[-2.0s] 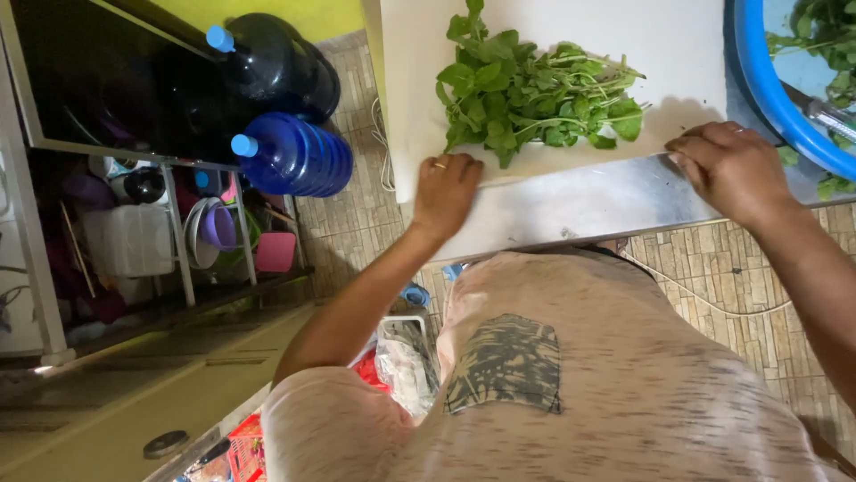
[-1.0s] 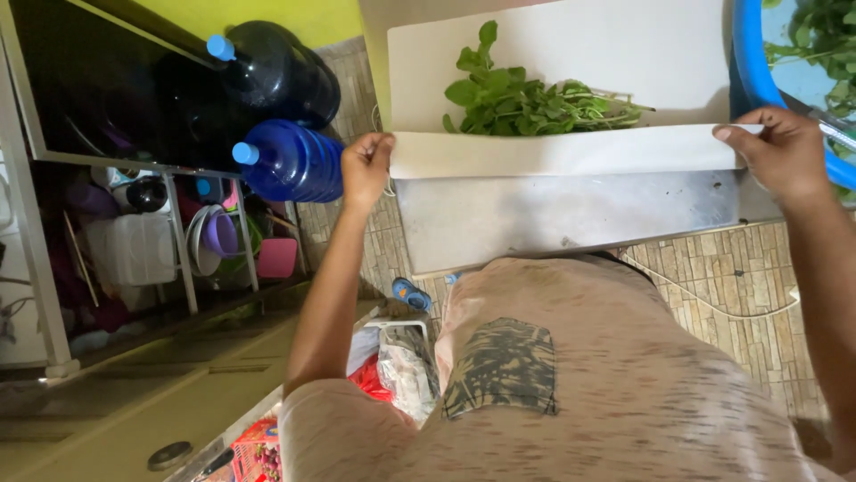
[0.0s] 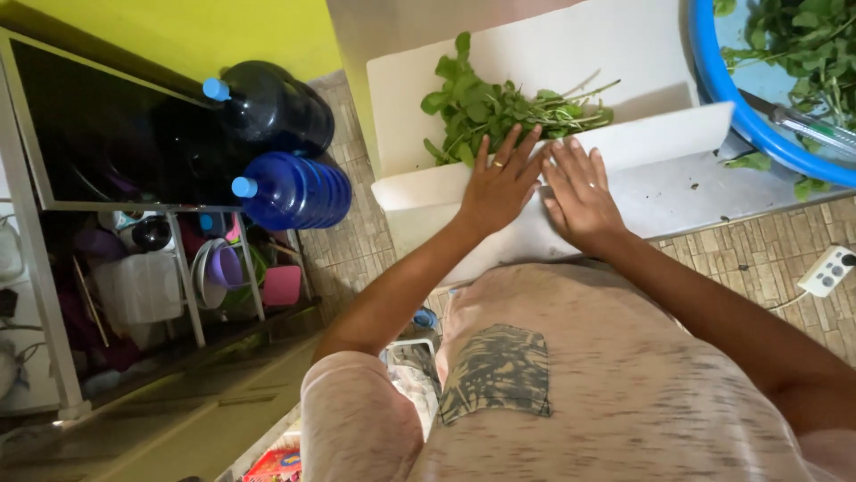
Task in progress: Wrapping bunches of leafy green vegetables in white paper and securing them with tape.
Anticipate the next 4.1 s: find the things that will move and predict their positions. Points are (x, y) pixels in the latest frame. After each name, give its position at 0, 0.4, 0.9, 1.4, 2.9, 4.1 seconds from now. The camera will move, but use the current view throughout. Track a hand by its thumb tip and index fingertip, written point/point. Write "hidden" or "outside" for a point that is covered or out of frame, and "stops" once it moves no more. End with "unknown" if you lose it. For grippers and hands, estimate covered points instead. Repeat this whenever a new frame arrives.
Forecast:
left hand: (542, 179)/(554, 145) (532, 184)/(542, 147) (530, 178)/(539, 145) (527, 177)/(535, 143) (534, 179)/(539, 133) (526, 178)/(532, 137)
right hand: (547, 197)/(545, 158) (534, 199)/(552, 145) (574, 187)/(588, 134) (593, 200)/(596, 170) (660, 277)/(649, 273) (656, 261)/(641, 242)

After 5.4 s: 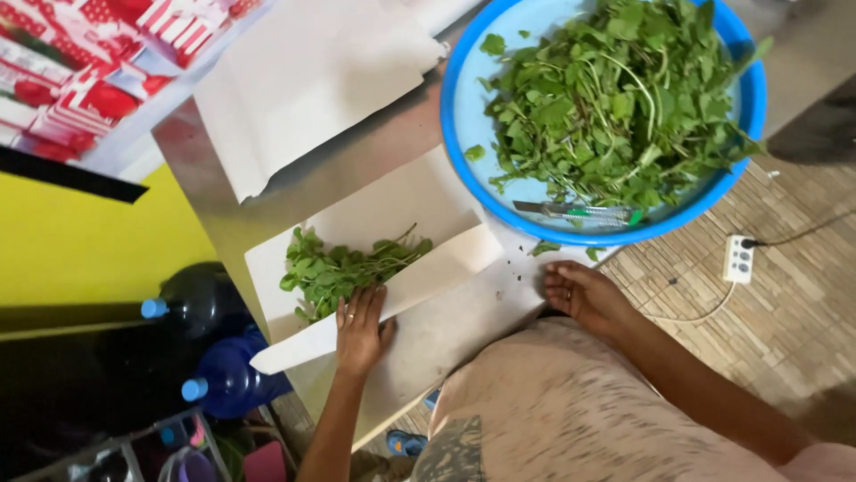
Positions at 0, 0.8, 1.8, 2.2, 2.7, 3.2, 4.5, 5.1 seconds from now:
bunch of leafy greens: (345, 270) (345, 270) (345, 270) (340, 275) (339, 283) (326, 271) (333, 262) (297, 276)
left hand: (393, 316)/(383, 287) (392, 314)/(380, 286) (394, 311)/(385, 288) (388, 313)/(378, 296) (367, 322)/(357, 307) (344, 292)/(329, 299) (272, 270)/(277, 253) (368, 271)/(359, 273)
right hand: (559, 267)/(547, 265) (514, 343)/(500, 353) (414, 308)/(390, 289) (420, 302)/(398, 290) (416, 300)/(404, 291) (414, 268)/(411, 261) (419, 258)/(431, 252) (437, 256)/(446, 249)

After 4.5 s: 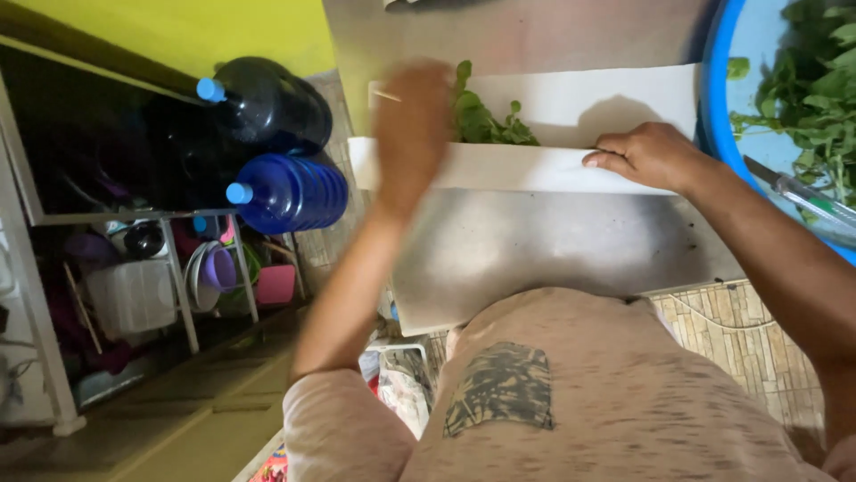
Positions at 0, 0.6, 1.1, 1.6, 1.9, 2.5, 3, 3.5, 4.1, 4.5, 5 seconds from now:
white wrapping paper sheet: (532, 137) (523, 140) (526, 140) (520, 144) (518, 146) (518, 153) (518, 153) (517, 156) (513, 155) (512, 156) (507, 158)
bunch of leafy greens: (484, 125) (445, 124) (439, 124) (449, 126) (480, 141) (417, 149) (428, 159) (493, 163) (433, 175) hidden hidden
left hand: (449, 105)/(459, 83) (530, 155)/(509, 151) (526, 148)/(508, 150) (505, 149)/(482, 138) (483, 154)/(459, 151) (495, 154)/(479, 161) (510, 225)/(501, 158) (489, 196)/(457, 175) (500, 218)/(486, 172) (488, 216)/(471, 169) (481, 206)/(459, 176)
right hand: (592, 164)/(601, 162) (629, 173)/(634, 168) (613, 159)/(621, 127) (537, 194)/(536, 147) (537, 194)/(538, 151) (541, 194)/(539, 158) (541, 191)/(541, 161) (542, 193)/(542, 163) (531, 179)/(538, 156) (527, 169)/(529, 143) (538, 185)/(530, 139)

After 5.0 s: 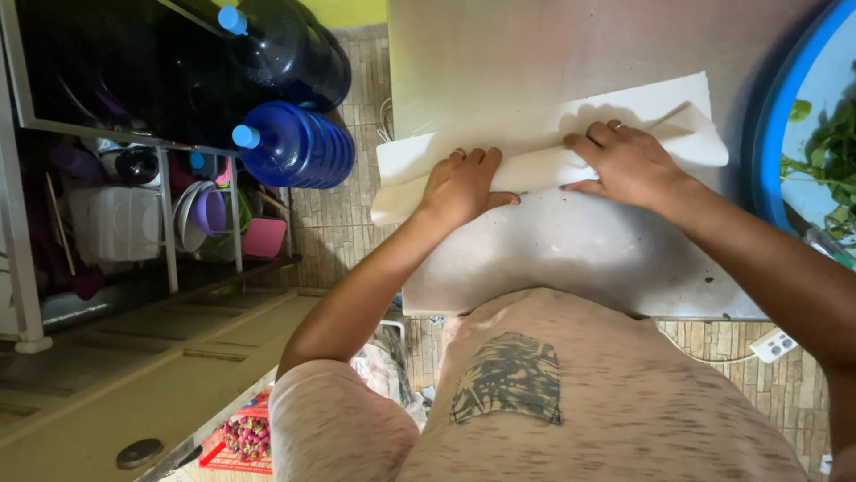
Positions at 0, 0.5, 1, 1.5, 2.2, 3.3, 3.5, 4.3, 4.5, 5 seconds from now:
white wrapping paper sheet: (546, 155) (545, 158) (542, 159) (544, 155) (554, 152) (551, 134) (550, 131) (566, 110) (579, 107) (610, 69)
left hand: (512, 199)/(494, 164) (483, 209)/(491, 158) (446, 207)/(445, 167) (373, 190)/(370, 185) (544, 154)/(511, 146) (524, 163)/(528, 111) (516, 180)/(525, 107) (539, 162)/(532, 112) (576, 166)/(556, 100) (577, 173)/(565, 88)
right hand: (570, 189)/(572, 140) (582, 191)/(595, 149) (580, 189)/(590, 144) (581, 183)/(588, 139) (591, 175)/(590, 123) (659, 144)/(627, 85) (659, 131)/(630, 81) (564, 109)/(551, 116) (599, 87)/(567, 79) (627, 46)/(637, 44)

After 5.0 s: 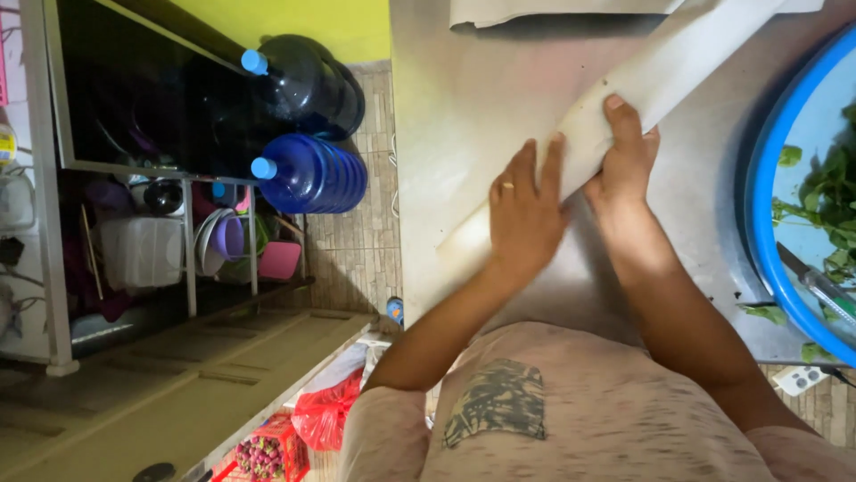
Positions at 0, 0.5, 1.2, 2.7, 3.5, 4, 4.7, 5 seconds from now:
white wrapping paper sheet: (595, 120) (679, 106) (631, 126) (603, 173) (707, 200) (727, 151) (600, 127) (501, 148)
left hand: (568, 216)/(551, 140) (478, 229)/(494, 212) (593, 210)/(596, 102) (559, 191)/(580, 151) (617, 295)/(626, 225) (697, 291)/(683, 224) (651, 294)/(617, 236) (549, 280)/(520, 225)
right hand: (611, 99)/(621, 96) (753, 53)/(748, 33) (641, 106)/(650, 99) (620, 159)/(599, 147) (817, 184)/(799, 144) outside unknown

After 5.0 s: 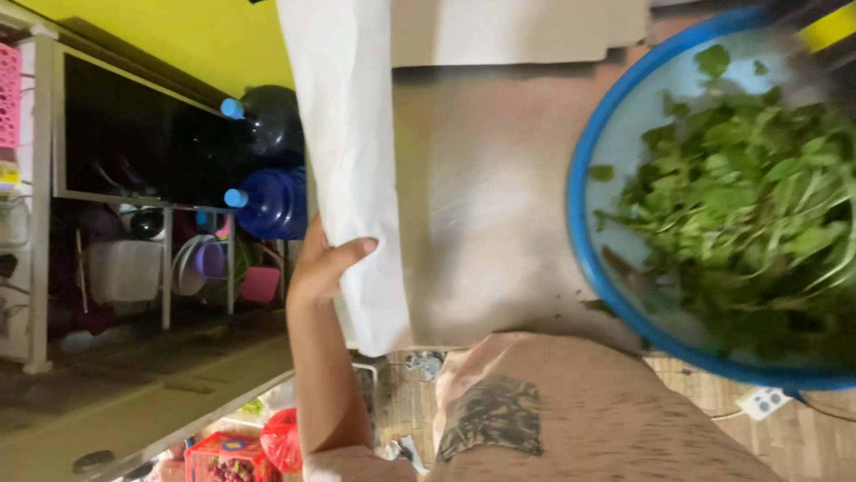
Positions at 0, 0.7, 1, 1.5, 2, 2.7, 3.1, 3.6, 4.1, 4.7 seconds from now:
white wrapping paper sheet: (350, 147) (293, 205) (295, 188) (366, 171) (371, 204) (375, 209) (375, 209) (375, 209) (375, 209) (392, 198)
black tape dispenser: (819, 37) (496, 235) (501, 192) (536, 163) (525, 158) (523, 231) (503, 241) stops
left hand: (378, 246)/(364, 206) (282, 275)/(292, 233) (284, 263)/(292, 222) (353, 221)/(335, 191) (435, 247)/(418, 192) (518, 251)/(533, 256) (500, 277)/(493, 255) (439, 381)/(457, 387) (410, 337)/(393, 353) (417, 224)/(383, 169)
right hand: (802, 121)/(822, 93) (531, 251)/(549, 239) (533, 208)/(559, 201) (575, 179)/(589, 186) (576, 190)/(588, 177) (518, 270)/(544, 272) (498, 286)/(540, 273) (455, 334)/(458, 343) (422, 302)/(421, 315) (416, 227)/(415, 229)

